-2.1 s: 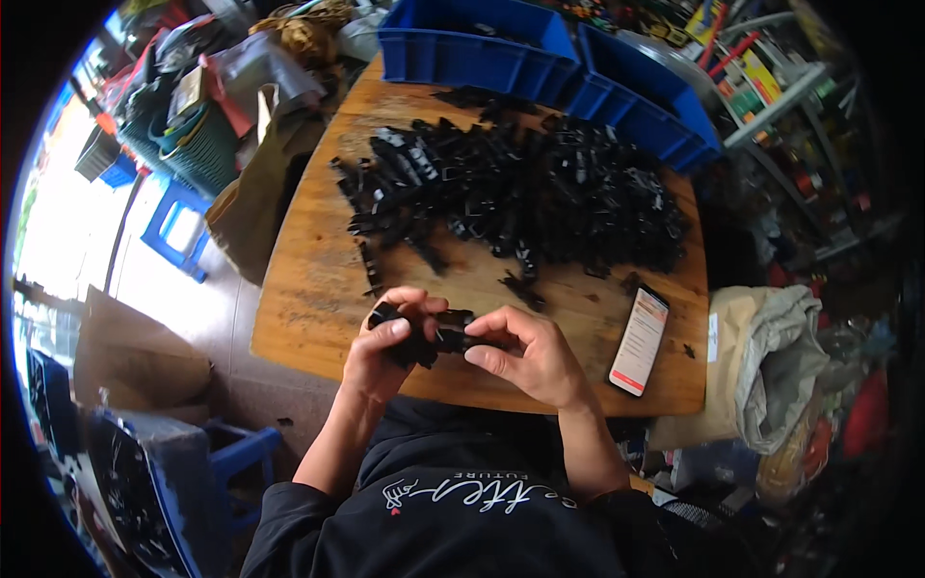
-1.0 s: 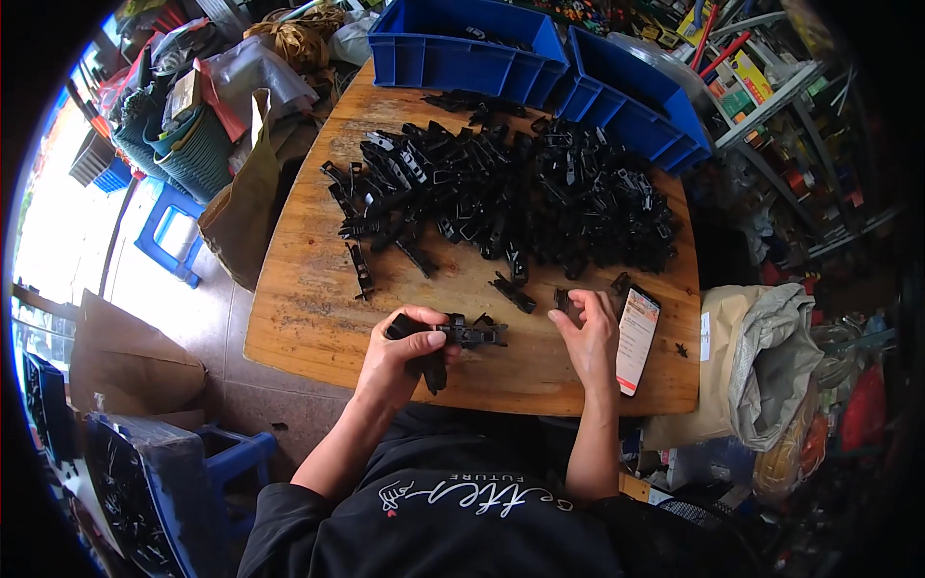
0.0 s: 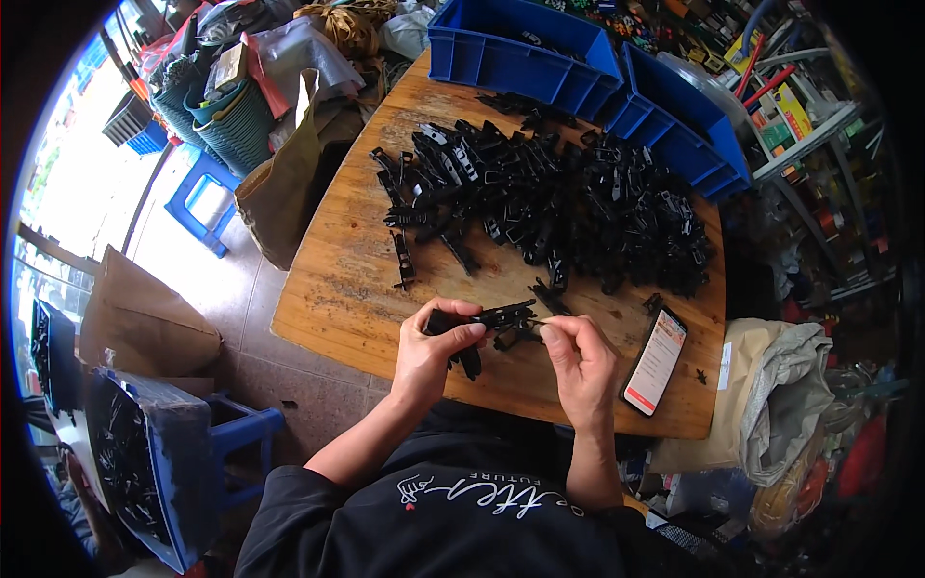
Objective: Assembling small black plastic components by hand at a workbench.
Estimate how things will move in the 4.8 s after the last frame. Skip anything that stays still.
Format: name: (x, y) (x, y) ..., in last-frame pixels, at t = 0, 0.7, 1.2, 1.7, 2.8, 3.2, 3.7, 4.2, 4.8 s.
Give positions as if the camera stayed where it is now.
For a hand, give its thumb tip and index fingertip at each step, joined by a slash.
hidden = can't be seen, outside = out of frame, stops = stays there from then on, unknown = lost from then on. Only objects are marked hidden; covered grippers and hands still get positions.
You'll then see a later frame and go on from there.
bunch of black plastic assemblies: (465, 329) (438, 312) (473, 336) (480, 347) (515, 324) (568, 276) hidden hidden hidden
small black plastic clip: (533, 327) (509, 336) (509, 358) (511, 363) hidden hidden hidden hidden hidden
long black plastic housing: (403, 260) (403, 260) (403, 260) (403, 260) (403, 260) (403, 260) (403, 260) (440, 274) (508, 325)
small black plastic clip: (653, 302) (653, 302) (653, 302) (653, 302) (653, 302) (653, 302) (653, 302) (639, 305) (624, 307)
left hand: (478, 328)/(470, 310) (446, 309)/(441, 290) (483, 348)/(479, 323) (498, 357)/(489, 331) (556, 354)/(545, 288) (463, 290)/(457, 245) (386, 247)/(381, 229) (433, 298)/(440, 276) (492, 332)/(504, 318)
right hand: (545, 328)/(552, 324) (523, 351)/(524, 335) (522, 354)/(512, 349) (520, 349)/(527, 345) (557, 315)/(519, 287) (616, 260)/(571, 234) (773, 110)/(751, 93) (633, 292)/(638, 274) (620, 314)/(624, 298)

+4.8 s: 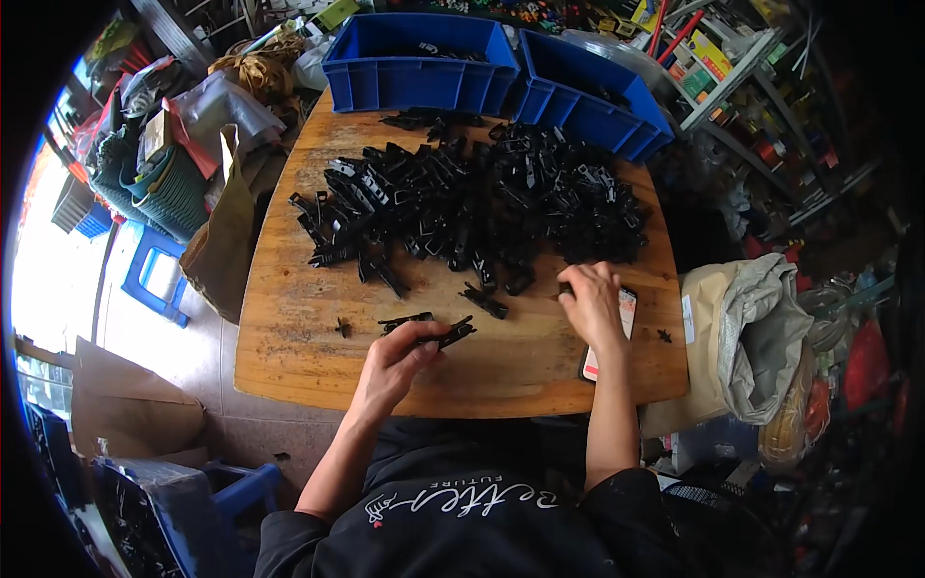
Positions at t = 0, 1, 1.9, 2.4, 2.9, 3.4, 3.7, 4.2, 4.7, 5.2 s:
long black plastic housing: (445, 335) (449, 328) (400, 321) (438, 328) (463, 340) (464, 339) (450, 322) (453, 332) (458, 333) (438, 346)
small black plastic clip: (565, 289) (480, 335) hidden hidden hidden hidden hidden hidden hidden hidden
small black plastic clip: hidden hidden hidden (522, 297) (534, 287) (539, 284) (516, 291) (469, 344) (474, 349) hidden
left hand: (433, 345)/(444, 328) (440, 344)/(441, 315) (395, 335)/(395, 308) (422, 347)/(423, 317) (450, 356)/(457, 331) (448, 354)/(455, 329) (442, 347)/(440, 311) (453, 356)/(448, 314) (457, 361)/(450, 315) (445, 349)/(431, 316)
right hand: (564, 296)/(565, 279) (495, 328)/(494, 315) (496, 313)/(496, 303) (509, 295)/(524, 291) (523, 292)/(538, 263) (528, 284)/(537, 265) (529, 287)/(528, 274) (475, 331)/(490, 326) (475, 333)/(492, 330) (466, 347)/(470, 344)

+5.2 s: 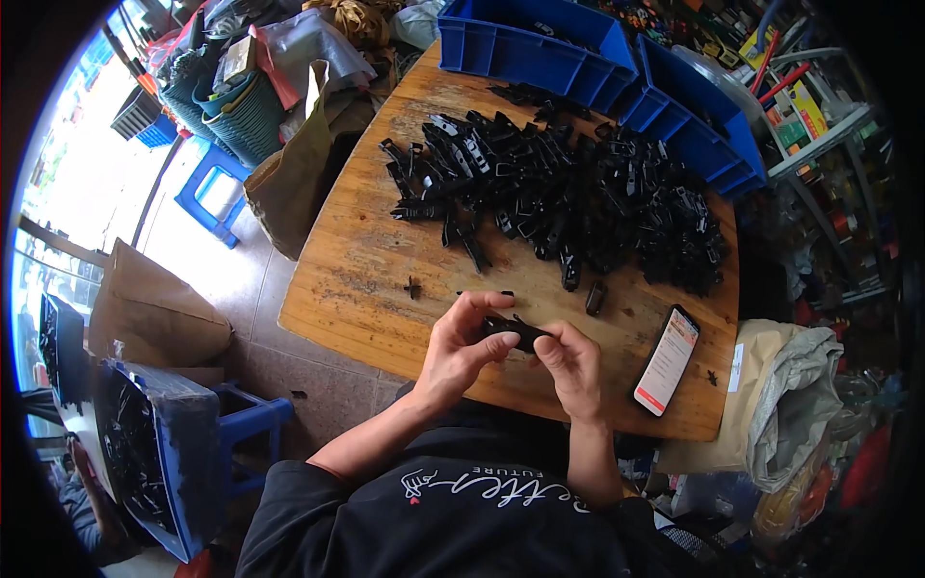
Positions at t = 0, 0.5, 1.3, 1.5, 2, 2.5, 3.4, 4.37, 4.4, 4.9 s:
long black plastic housing: (512, 332) (409, 216) (394, 269) (378, 282) (424, 316) (504, 345) (464, 309) (470, 325) (463, 320) (480, 327)
long black plastic housing: (531, 337) (531, 337) (531, 337) (531, 337) (531, 337) (536, 353) (518, 303) (518, 323) (510, 317) (522, 315)
long black plastic housing: (418, 212) (430, 216) (438, 278) (422, 301) (472, 328) hidden hidden hidden hidden hidden
small black plastic clip: hidden hidden hidden hidden hidden hidden (606, 301) (561, 325) (559, 326) (534, 339)
left hand: (515, 336)/(507, 299) (424, 228)/(424, 214) (426, 270)/(418, 262) (413, 275)/(405, 275) (450, 337)/(459, 314) (520, 360)/(530, 337) (490, 318)/(499, 289) (499, 328)/(503, 307) (495, 324)/(499, 302) (502, 344)/(514, 302)
right hand: (536, 340)/(537, 337) (511, 356)/(520, 336) (585, 312)/(596, 297) (547, 344)/(556, 321) (615, 271)/(636, 250) (640, 289)/(641, 273) (597, 318)/(608, 316) (567, 317)/(591, 300) (568, 317)/(592, 302) (539, 358)/(542, 354)

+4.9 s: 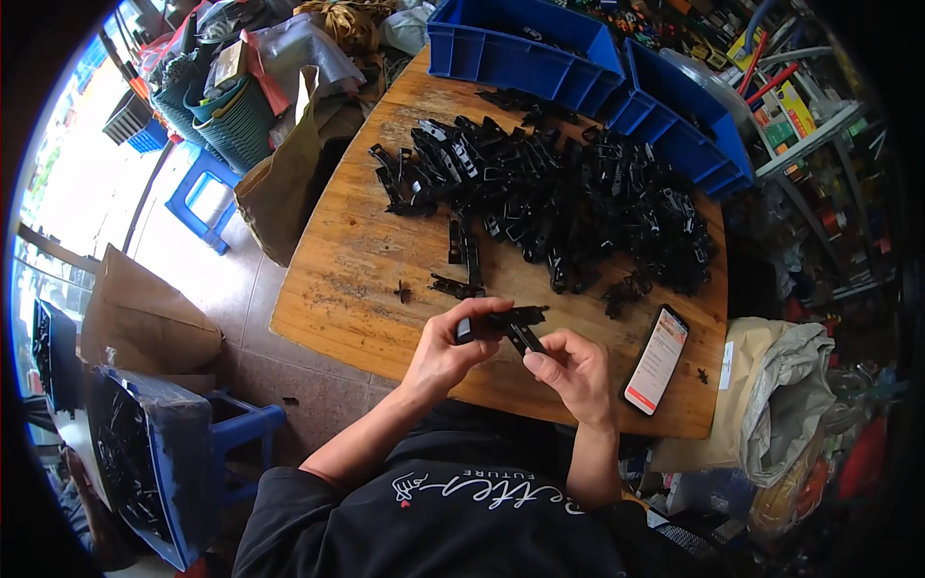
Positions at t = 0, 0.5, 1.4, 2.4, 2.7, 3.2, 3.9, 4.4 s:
long black plastic housing: (471, 329) (460, 336) (448, 333) (452, 336) (453, 334) (465, 334) (485, 340) (485, 313)
long black plastic housing: (513, 316) (497, 342) hidden hidden hidden hidden hidden hidden
small black plastic clip: hidden hidden hidden (593, 310) (595, 298) (535, 336) (540, 357) (538, 323)
left hand: (493, 346)/(505, 304) (493, 346)/(492, 320) (469, 327)/(477, 315) (473, 335)/(481, 316) (471, 332)/(478, 314) (491, 342)/(492, 322) (514, 355)/(515, 336) (512, 325)/(512, 308)
right hand: (530, 359)/(534, 356) (513, 353)/(519, 344) (554, 327)/(570, 295) (596, 312)/(604, 300) (596, 311)/(603, 309) (549, 342)/(549, 339) (536, 343)/(538, 335) (535, 330)/(544, 322)

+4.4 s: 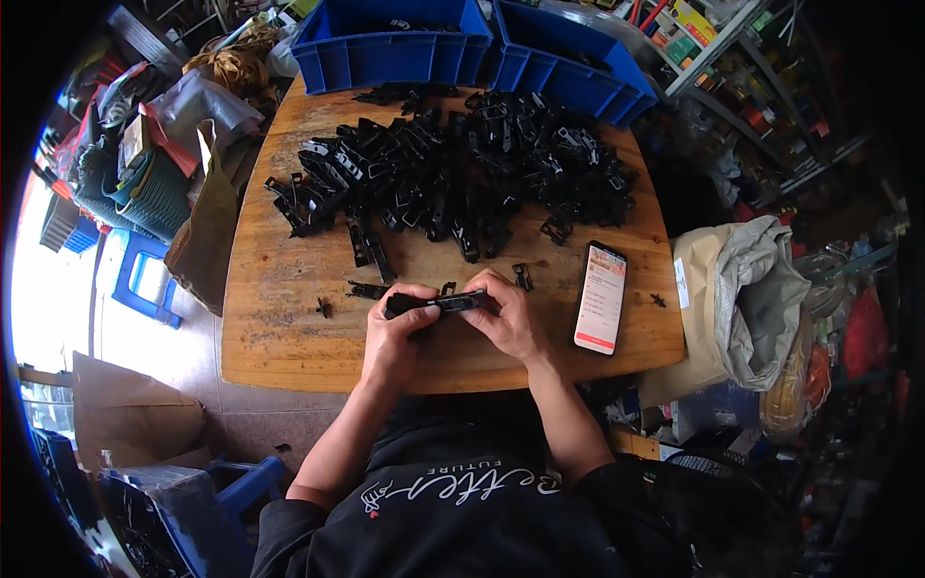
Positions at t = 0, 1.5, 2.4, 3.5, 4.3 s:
long black plastic housing: (405, 308) (423, 288) (424, 286) (429, 315) (382, 313)
small black plastic clip: (460, 302) (473, 290) (446, 364) (487, 304) hidden
left hand: (433, 311)/(430, 295) (442, 289)/(448, 274) (456, 296)/(452, 280) (462, 323)/(458, 298) (414, 322)/(407, 290)
right hand: (459, 309)/(466, 299) (469, 309)/(472, 301) (458, 351)/(453, 348) (504, 300)/(510, 287) (501, 270)/(492, 252)

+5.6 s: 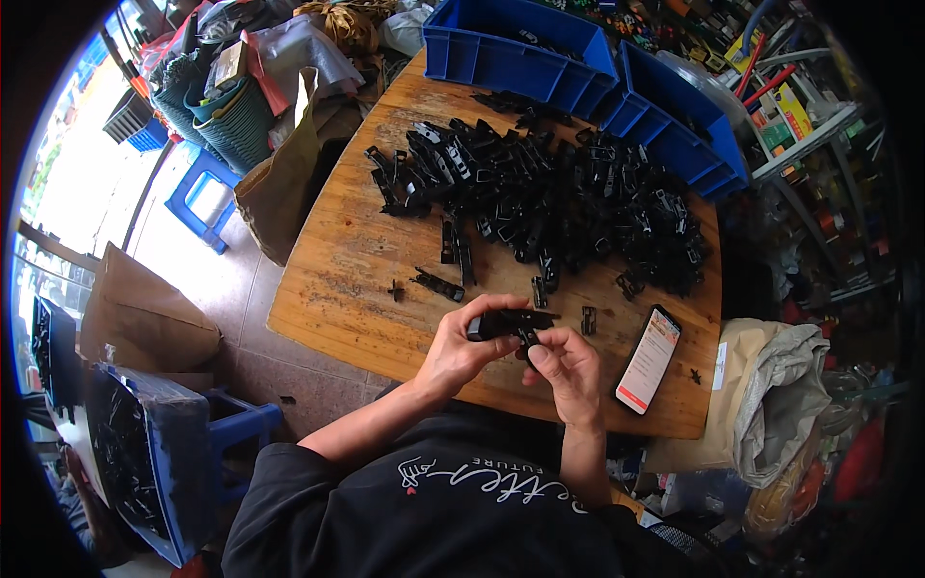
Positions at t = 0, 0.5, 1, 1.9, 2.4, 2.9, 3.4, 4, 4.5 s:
long black plastic housing: (487, 327) (478, 326) (402, 301) (452, 321) (445, 318) (449, 318) (455, 316) (412, 297) (411, 296)
long black plastic housing: (467, 266) (467, 266) (469, 262) (503, 319) (493, 309) (498, 307) (499, 307) (461, 273) (460, 273)
small black plastic clip: (588, 321) (588, 321) (588, 321) (586, 315) (536, 328) (531, 323) (519, 304) (513, 310) (501, 342)
left hand: (518, 342)/(522, 302) (515, 342)/(507, 313) (392, 281)/(405, 264) (477, 324)/(468, 302) (473, 317)/(463, 297) (474, 316)/(464, 295) (485, 317)/(471, 294) (431, 284)/(422, 262) (433, 285)/(423, 261)
right hand: (538, 347)/(534, 340) (521, 355)/(524, 342) (471, 280)/(482, 258) (578, 327)/(591, 321) (547, 343)/(549, 332) (528, 329)/(542, 333) (527, 295)/(536, 297) (526, 312)/(536, 307) (557, 284)/(568, 281)

